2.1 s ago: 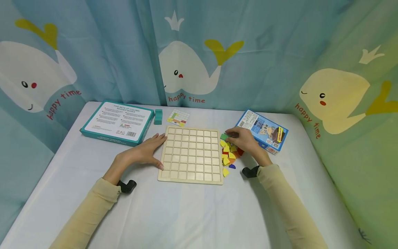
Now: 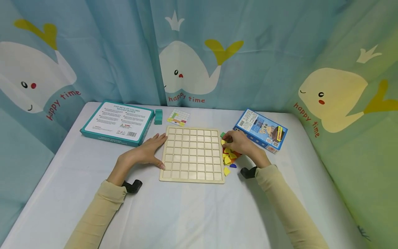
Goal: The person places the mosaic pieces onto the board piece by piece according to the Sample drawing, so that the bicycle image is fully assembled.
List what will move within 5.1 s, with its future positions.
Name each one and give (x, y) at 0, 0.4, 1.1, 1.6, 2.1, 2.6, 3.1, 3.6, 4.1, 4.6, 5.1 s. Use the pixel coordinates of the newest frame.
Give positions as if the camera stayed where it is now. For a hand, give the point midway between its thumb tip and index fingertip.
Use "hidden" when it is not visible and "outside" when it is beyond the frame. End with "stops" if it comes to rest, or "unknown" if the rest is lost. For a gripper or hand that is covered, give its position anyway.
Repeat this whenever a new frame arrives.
yellow quarter-circle mosaic piece: (223, 142) (223, 142) (214, 139) (207, 139) (199, 140) (195, 143) (188, 144) stops
right hand: (230, 143) (230, 143) (222, 140) (216, 140) (208, 140) (202, 142) (194, 142) (190, 142) (191, 142) (206, 141) (224, 136)

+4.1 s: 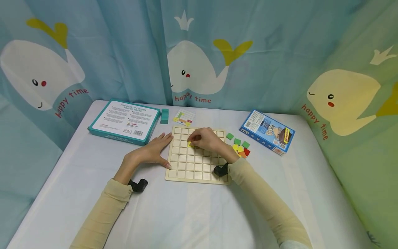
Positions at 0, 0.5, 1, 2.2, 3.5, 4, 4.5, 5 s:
green square mosaic piece: (229, 136) hidden hidden (229, 136) (210, 138) (199, 140) (189, 142) (185, 143)
right hand: (197, 143) (212, 141) (230, 137) (236, 136) (221, 137) (210, 139) (199, 142) (194, 143)

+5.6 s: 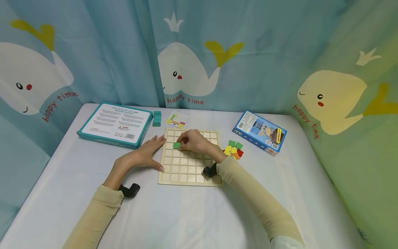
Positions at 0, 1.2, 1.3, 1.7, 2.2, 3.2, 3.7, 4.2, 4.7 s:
green square mosaic piece: (232, 143) hidden hidden hidden (231, 143) (229, 143) (217, 143) (204, 145) (194, 147)
right hand: (186, 146) (216, 144) (219, 144) (232, 142) (239, 142) (238, 141) (227, 141) (215, 144) (206, 146)

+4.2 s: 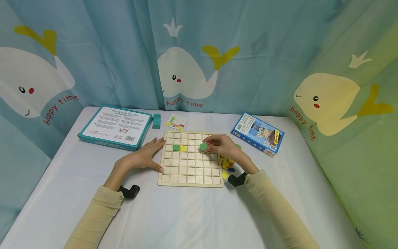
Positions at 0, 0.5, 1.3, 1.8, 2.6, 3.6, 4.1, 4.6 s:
green square mosaic piece: (203, 147) (193, 149) (180, 151) (176, 153) stops
right hand: (214, 145) (205, 148) (190, 152) (184, 154) (195, 152) (237, 149) (246, 147) (244, 146)

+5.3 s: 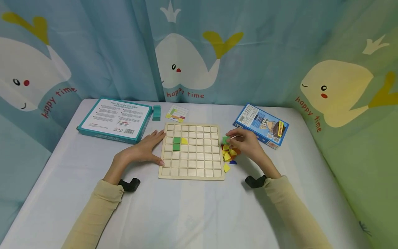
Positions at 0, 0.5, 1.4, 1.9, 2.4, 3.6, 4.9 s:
green square mosaic piece: (225, 140) (210, 143) (190, 148) (181, 153) (176, 155) stops
right hand: (234, 139) (220, 143) (201, 148) (190, 153) (185, 155) (198, 155) (232, 155)

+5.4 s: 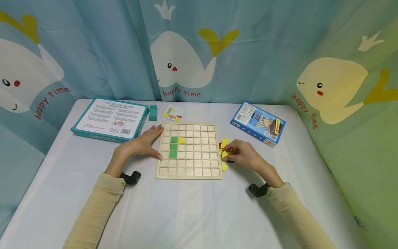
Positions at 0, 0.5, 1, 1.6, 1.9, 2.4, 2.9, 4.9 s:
yellow mosaic piece: (225, 154) (225, 154) (226, 153) (210, 152) (199, 153) (181, 156) (169, 161) (164, 163)
right hand: (232, 156) (232, 156) (234, 155) (218, 151) (207, 152) (190, 155) (178, 158) (192, 157)

